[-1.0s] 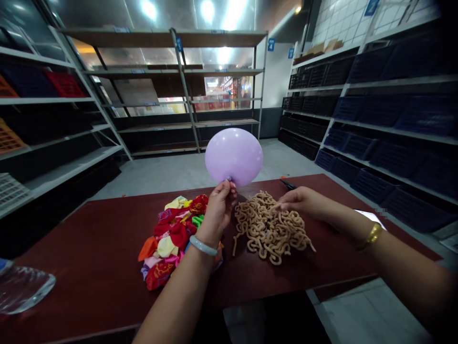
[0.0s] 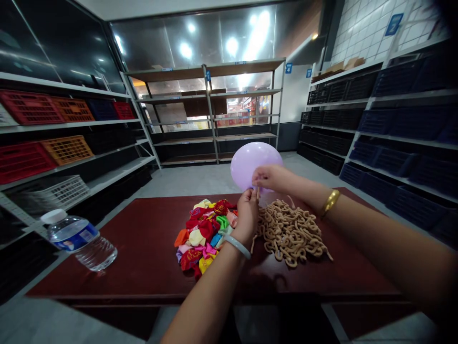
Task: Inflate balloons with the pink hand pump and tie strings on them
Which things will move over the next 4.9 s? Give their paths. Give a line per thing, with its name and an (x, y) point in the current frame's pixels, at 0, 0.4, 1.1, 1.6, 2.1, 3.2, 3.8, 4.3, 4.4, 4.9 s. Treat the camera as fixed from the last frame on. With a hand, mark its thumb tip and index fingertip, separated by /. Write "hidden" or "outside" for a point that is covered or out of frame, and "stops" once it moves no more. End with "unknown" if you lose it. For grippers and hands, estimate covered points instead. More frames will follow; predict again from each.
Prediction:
purple balloon: (256, 167) (268, 175) (265, 148) (255, 159) (272, 169) (268, 168) (259, 166) (262, 166) (258, 165) (260, 157)
piece of tan string: (257, 192) (249, 185) (265, 196) (259, 190) (259, 196) (266, 197) stops
left hand: (263, 190)/(260, 197) (263, 186)/(257, 182) (264, 178)/(260, 176) (261, 181)/(257, 188) (263, 194)/(262, 199) (265, 193)/(267, 200) stops
right hand: (253, 183)/(255, 185) (261, 169)/(268, 188) (258, 178)/(252, 181) (269, 183)/(268, 191) (263, 199)/(259, 200) (268, 195)/(268, 195) (268, 194)/(269, 194) (267, 195)/(266, 195) (266, 195)/(266, 194) (267, 193)/(270, 195)

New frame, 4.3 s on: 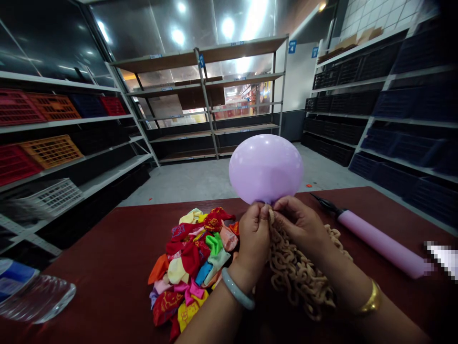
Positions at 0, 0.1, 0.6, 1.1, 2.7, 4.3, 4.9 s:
purple balloon: (266, 169) (260, 169) (262, 157) (251, 149) (227, 164) hidden hidden
piece of tan string: (271, 216) (273, 217) (273, 217) (272, 220) (237, 189) hidden hidden
peach balloon: (229, 238) (229, 238) (229, 238) (229, 238) hidden (279, 209) (232, 200)
pink hand pump: (373, 239) (373, 239) (373, 239) (373, 239) (373, 239) hidden (338, 207)
right hand: (273, 214)/(273, 213) (273, 214)/(273, 211) (275, 212)/(279, 215) (273, 213)/(274, 213) (233, 180)/(239, 187) unknown

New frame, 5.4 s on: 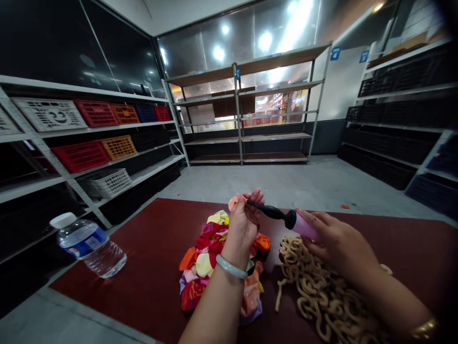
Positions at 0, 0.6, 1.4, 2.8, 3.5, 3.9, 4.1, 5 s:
peach balloon: (235, 203) (251, 208) (251, 209) (189, 203) (171, 205) (209, 206) (213, 204) (223, 213)
pink hand pump: (304, 226) (317, 230) (319, 233) (307, 238) (312, 237) (305, 240) (300, 241) (309, 248)
left hand: (242, 194)/(248, 198) (268, 201)/(268, 205) (274, 203)/(275, 209) (217, 192)/(223, 213) (206, 191)/(214, 214) (237, 195)/(245, 217) (245, 197)/(255, 220) (259, 204)/(269, 232)
right hand: (308, 238)/(298, 211) (315, 242)/(305, 211) (314, 245)/(305, 212) (323, 247)/(312, 227) (315, 247)/(308, 228) (312, 249)/(307, 229) (303, 251)/(302, 232) (299, 251)/(301, 234)

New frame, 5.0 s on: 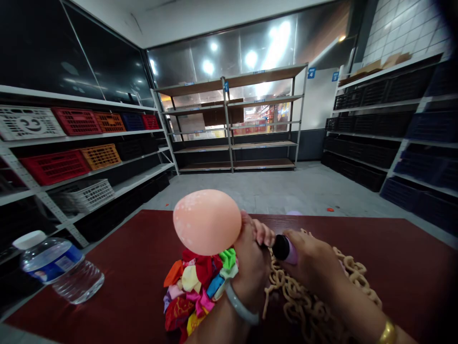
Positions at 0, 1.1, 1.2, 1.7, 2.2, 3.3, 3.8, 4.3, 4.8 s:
peach balloon: (208, 222) (205, 228) (190, 233) (191, 219) (190, 216) (147, 228) (212, 219) (142, 225) (204, 224)
pink hand pump: (288, 250) (290, 250) (292, 249) (302, 244) (294, 245) (300, 242) (295, 250) (299, 243) (293, 249)
left hand: (242, 211)/(252, 237) (250, 215)/(260, 243) (236, 210)/(247, 238) (225, 208)/(235, 227) (228, 206)/(237, 228) (202, 203)/(216, 225) (250, 214)/(262, 238) (200, 202)/(214, 225) (249, 215)/(263, 239)
right hand: (283, 255)/(284, 238) (284, 255)/(285, 236) (288, 252)/(288, 234) (300, 246)/(300, 229) (293, 251)/(294, 231) (297, 245)/(300, 233) (289, 255)/(294, 238) (297, 248)/(301, 235) (286, 257)/(291, 239)

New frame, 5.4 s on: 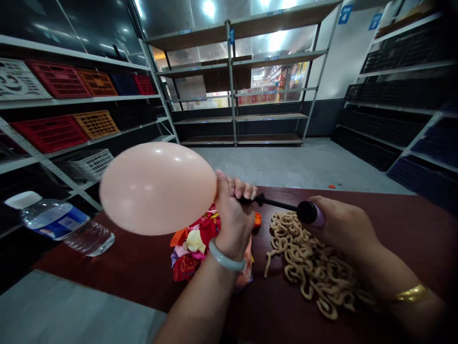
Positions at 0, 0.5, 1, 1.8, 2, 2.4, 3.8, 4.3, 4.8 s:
peach balloon: (158, 188) (184, 183) (167, 189) (144, 190) (180, 185) (201, 188) (144, 190) (206, 182) (133, 189)
pink hand pump: (313, 214) (305, 219) (314, 215) (313, 214) (306, 218) (300, 222) (311, 216) (297, 221) (306, 217)
left hand: (222, 170)/(234, 195) (246, 176)/(256, 202) (227, 173)/(240, 196) (207, 168)/(223, 192) (234, 176)/(246, 198) (254, 182)/(264, 207) (211, 171)/(225, 190) (257, 186)/(268, 207) (202, 169)/(217, 190)
right hand: (304, 219)/(307, 206) (296, 223)/(300, 206) (304, 219)/(307, 206) (306, 217)/(309, 205) (300, 221)/(305, 208) (291, 227)/(295, 211) (307, 218)/(310, 209) (289, 229)/(294, 213) (304, 219)/(307, 210)

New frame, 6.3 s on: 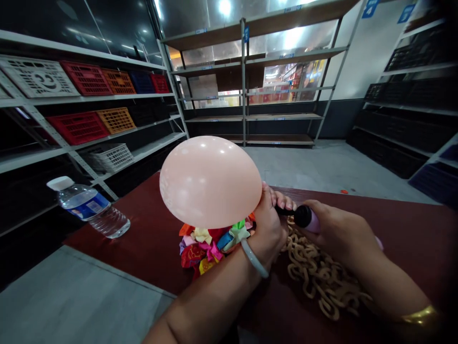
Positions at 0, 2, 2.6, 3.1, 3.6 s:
peach balloon: (210, 182) (364, 134) (408, 124) (355, 138) (282, 158)
pink hand pump: (309, 219) (442, 255) stops
left hand: (263, 180)/(273, 202) (329, 217)/(316, 235) (333, 208)/(327, 226) (315, 199)/(316, 212) (288, 184)/(287, 188)
right hand: (302, 224)/(305, 205) (321, 213)/(317, 198) (344, 203)/(346, 201) (322, 209)/(316, 209) unknown

